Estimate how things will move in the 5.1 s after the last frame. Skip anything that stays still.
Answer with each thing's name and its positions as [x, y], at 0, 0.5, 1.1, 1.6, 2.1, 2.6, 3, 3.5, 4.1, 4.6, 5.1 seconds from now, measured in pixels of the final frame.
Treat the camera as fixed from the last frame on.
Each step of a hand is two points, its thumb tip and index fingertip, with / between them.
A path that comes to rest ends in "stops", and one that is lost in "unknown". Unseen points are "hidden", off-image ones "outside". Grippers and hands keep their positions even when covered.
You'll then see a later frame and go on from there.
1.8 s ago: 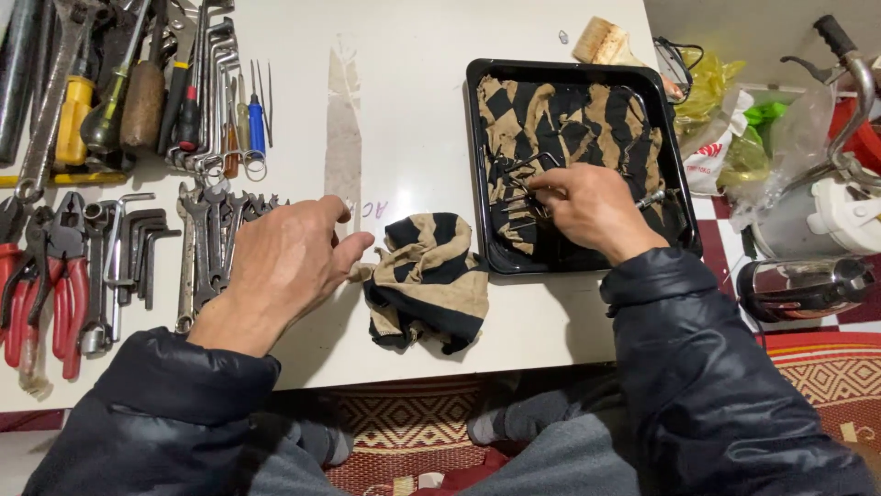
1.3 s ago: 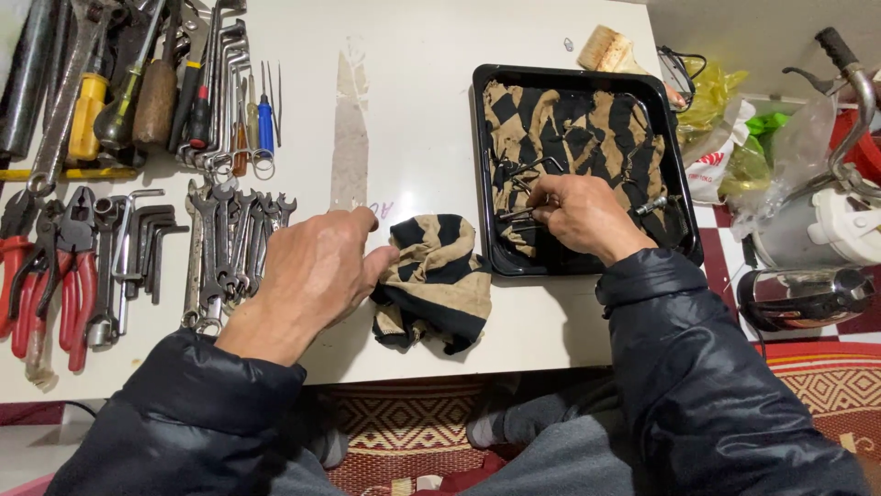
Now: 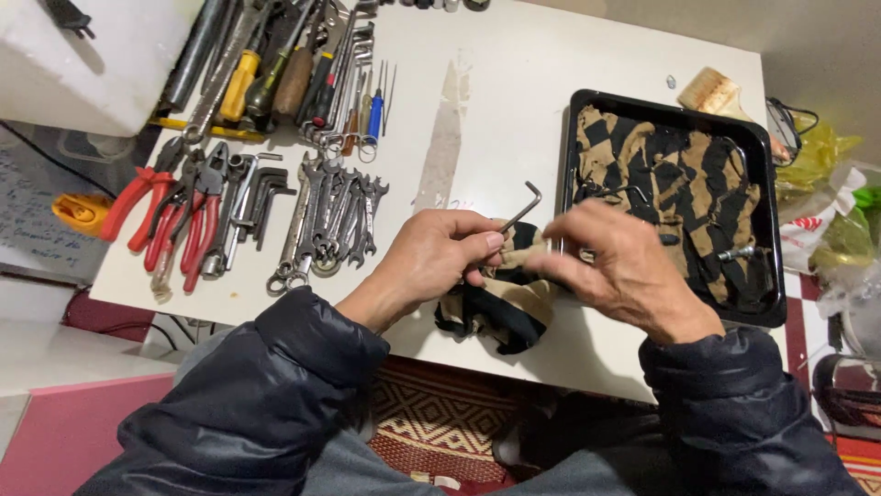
metal L-shaped hex key: [518, 218] [495, 180] [545, 169] [533, 211] [521, 220] [519, 225] [555, 182] [533, 222] [528, 220] [521, 189] [520, 209]
black and tan wiping rag: [501, 296] [508, 264] [513, 264] [530, 248] [532, 237] [534, 239] [518, 258] [535, 230] [534, 237] [518, 256] [524, 233]
left hand: [499, 239]/[505, 228] [482, 213]/[486, 205] [503, 230]/[516, 220] [512, 240]/[522, 231] [508, 234]/[517, 226] [509, 235]/[515, 230] [504, 234]/[510, 230] [513, 239]/[528, 232] [517, 243]/[522, 226] [501, 229]/[505, 214] [497, 238]/[503, 227]
right hand: [534, 258]/[548, 245] [551, 228]/[555, 255] [521, 229]/[525, 222] [550, 198]/[547, 197] [542, 188]/[543, 184] [542, 190]/[544, 187] [533, 219]/[533, 217] [555, 185]/[558, 181] [544, 191]/[537, 188] [539, 208]/[540, 212] [547, 199]/[547, 182]

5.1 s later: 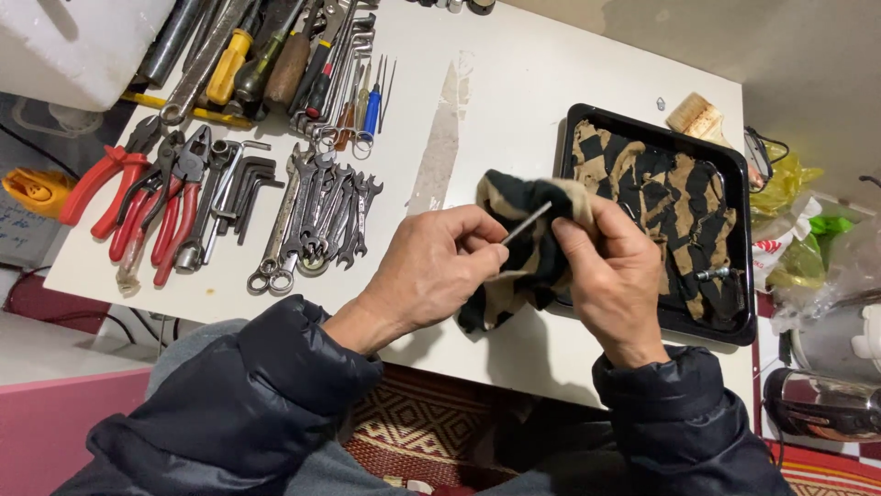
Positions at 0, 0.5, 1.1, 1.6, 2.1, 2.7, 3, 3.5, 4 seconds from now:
metal L-shaped hex key: [526, 223] [515, 238] [505, 235] [507, 247] [512, 241] [517, 235] [513, 229] stops
black and tan wiping rag: [529, 248] [517, 272] [512, 277] [503, 292] [500, 295] [508, 299] [514, 293] stops
right hand: [555, 215]/[556, 198] [528, 236]/[533, 228] [552, 230]/[519, 229] [523, 242]/[516, 234] [527, 234]/[521, 235] [545, 236]/[535, 237] [547, 236]/[528, 244] [549, 236]/[531, 246] [547, 226]/[534, 218]

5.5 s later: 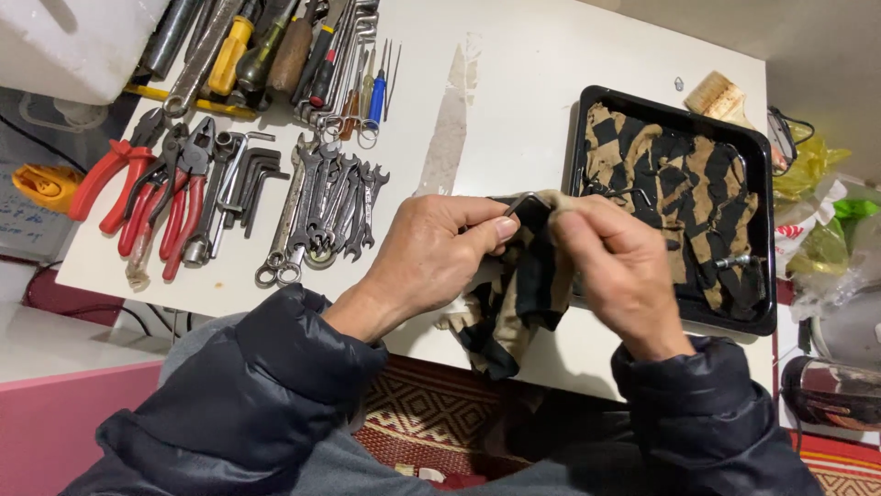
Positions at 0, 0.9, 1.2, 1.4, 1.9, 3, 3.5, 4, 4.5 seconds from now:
metal L-shaped hex key: [515, 207] [536, 227] [535, 217] [537, 217] [537, 219] [523, 227] [520, 218] [519, 209] [533, 191]
left hand: [507, 222]/[523, 219] [528, 240]/[543, 229] [524, 229]/[538, 214] [525, 230]/[543, 221] [525, 230]/[543, 220] [519, 247]/[531, 253] [509, 235]/[517, 256] [520, 214]/[514, 169] [527, 229]/[528, 224]
right hand: [559, 215]/[543, 206] [573, 227]/[555, 239] [577, 231]/[558, 242] [574, 229]/[555, 239] [575, 232]/[554, 242] [541, 220]/[533, 217] [557, 231]/[540, 238] [551, 231]/[543, 225] [531, 243]/[532, 244]

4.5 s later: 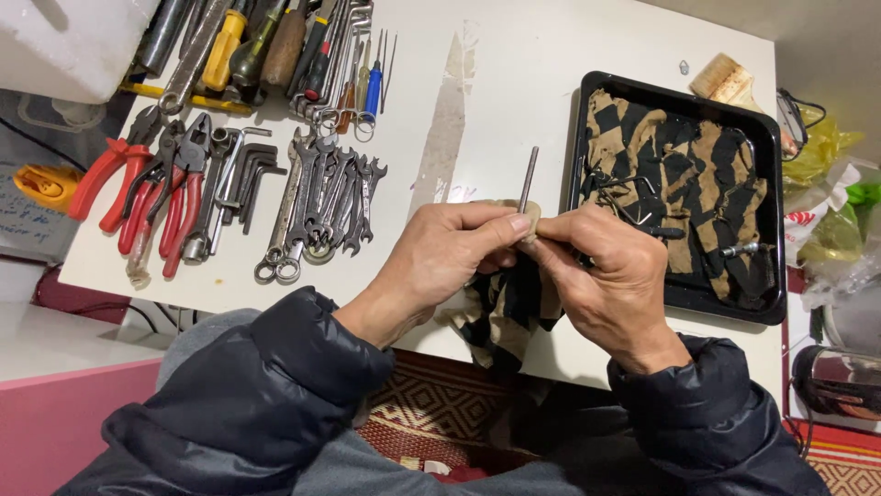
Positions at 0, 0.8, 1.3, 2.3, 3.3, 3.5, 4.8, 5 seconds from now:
metal L-shaped hex key: [529, 182] [546, 173] [576, 187] [537, 216] [527, 204] [565, 183] [537, 202] [571, 183]
black and tan wiping rag: [509, 293] [523, 276] [529, 281] [530, 262] [531, 256] [509, 281] [541, 255] [518, 270]
left hand: [523, 221]/[525, 216] [513, 220]/[527, 232] [525, 233]/[537, 251] [524, 228]/[528, 251] [508, 214]/[510, 219] [514, 213]/[518, 221] [518, 224]/[517, 232] [509, 219]/[513, 212]
right hand: [527, 235]/[528, 236] [554, 208]/[543, 200] [541, 215]/[541, 220] [561, 181]/[557, 194] [553, 183]/[555, 189] [530, 207]/[535, 220] [583, 182]/[578, 186] [524, 204]/[527, 212]

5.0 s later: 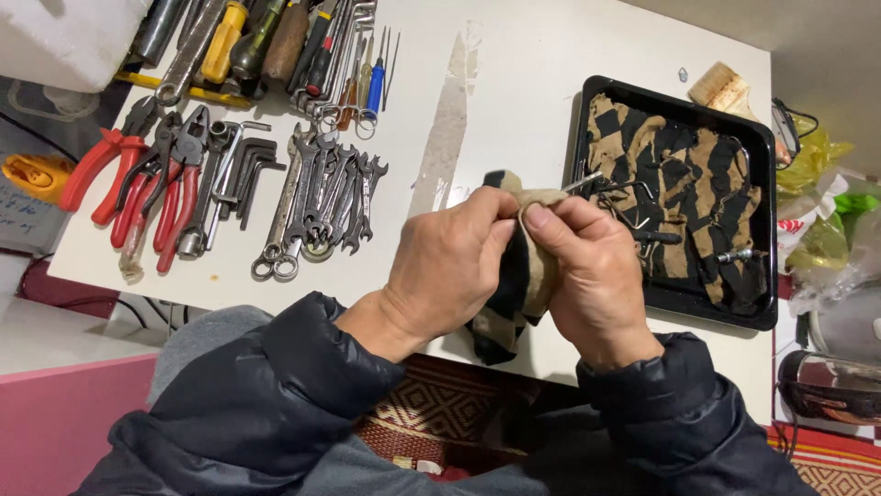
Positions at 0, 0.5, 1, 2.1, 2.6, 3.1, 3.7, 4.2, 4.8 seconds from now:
metal L-shaped hex key: [573, 186] [537, 207] [536, 210] [513, 219] [509, 228] [523, 209] [525, 207] [519, 215] [514, 188]
black and tan wiping rag: [519, 271] [523, 269] [534, 261] [516, 258] [513, 268] [524, 257] [528, 262] [523, 267] [507, 277]
left hand: [510, 220]/[515, 214] [514, 220]/[512, 217] [526, 229]/[521, 236] [498, 222]/[493, 235] [498, 232]/[509, 245] [489, 217]/[501, 224] [491, 217]/[505, 227] [496, 213]/[511, 214] [519, 208]/[522, 197]
right hand: [526, 206]/[529, 214] [544, 194]/[546, 213] [569, 193]/[569, 209] [540, 226]/[535, 215] [530, 224]/[523, 222] [571, 206]/[558, 200] [577, 204]/[561, 197] [556, 210]/[539, 213] [563, 204]/[550, 194]

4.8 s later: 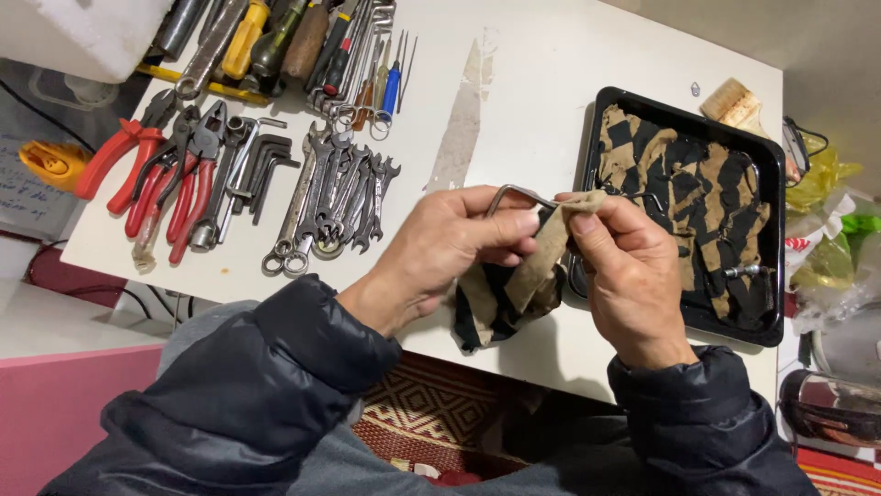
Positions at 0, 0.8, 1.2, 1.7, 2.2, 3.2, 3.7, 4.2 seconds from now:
metal L-shaped hex key: [530, 196] [533, 196] [571, 191] [542, 207] [541, 221] [541, 225] [529, 215] [534, 224]
black and tan wiping rag: [519, 282] [536, 275] [535, 283] [551, 235] [538, 268] [541, 241] [535, 256] [532, 254]
left hand: [535, 215]/[537, 205] [530, 216]/[537, 209] [531, 234]/[547, 220] [528, 236]/[533, 222] [526, 236]/[538, 230] [529, 247]/[532, 237] [518, 234]/[525, 226] [519, 244]/[529, 234]
right hand: [578, 213]/[565, 203] [578, 204]/[564, 192] [554, 212]/[551, 202] [616, 190]/[611, 169] [578, 210]/[562, 198] [572, 203]/[571, 167] [573, 215]/[575, 191] [562, 214]/[566, 200]

